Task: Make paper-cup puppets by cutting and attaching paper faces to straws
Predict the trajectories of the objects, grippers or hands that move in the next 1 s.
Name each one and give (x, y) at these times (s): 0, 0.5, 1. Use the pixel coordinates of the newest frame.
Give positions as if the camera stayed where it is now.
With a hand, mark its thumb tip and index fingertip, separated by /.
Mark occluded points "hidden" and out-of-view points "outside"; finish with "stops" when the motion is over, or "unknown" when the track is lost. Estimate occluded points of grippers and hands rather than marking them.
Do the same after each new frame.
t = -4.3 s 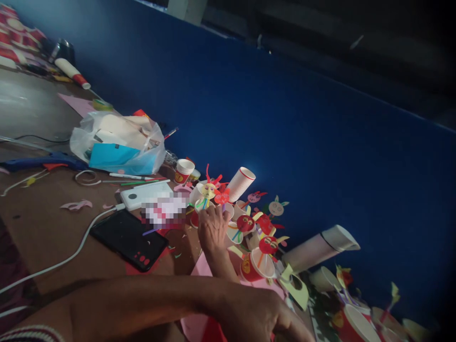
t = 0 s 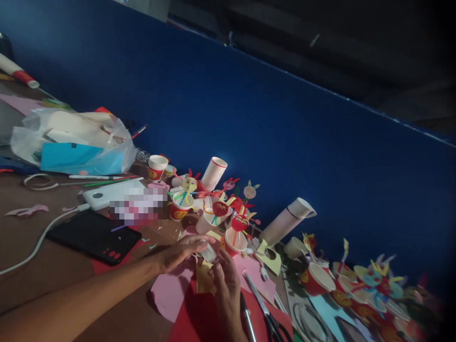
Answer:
right hand: (218, 265)/(219, 250) (216, 268)/(212, 256) (212, 271)/(208, 258)

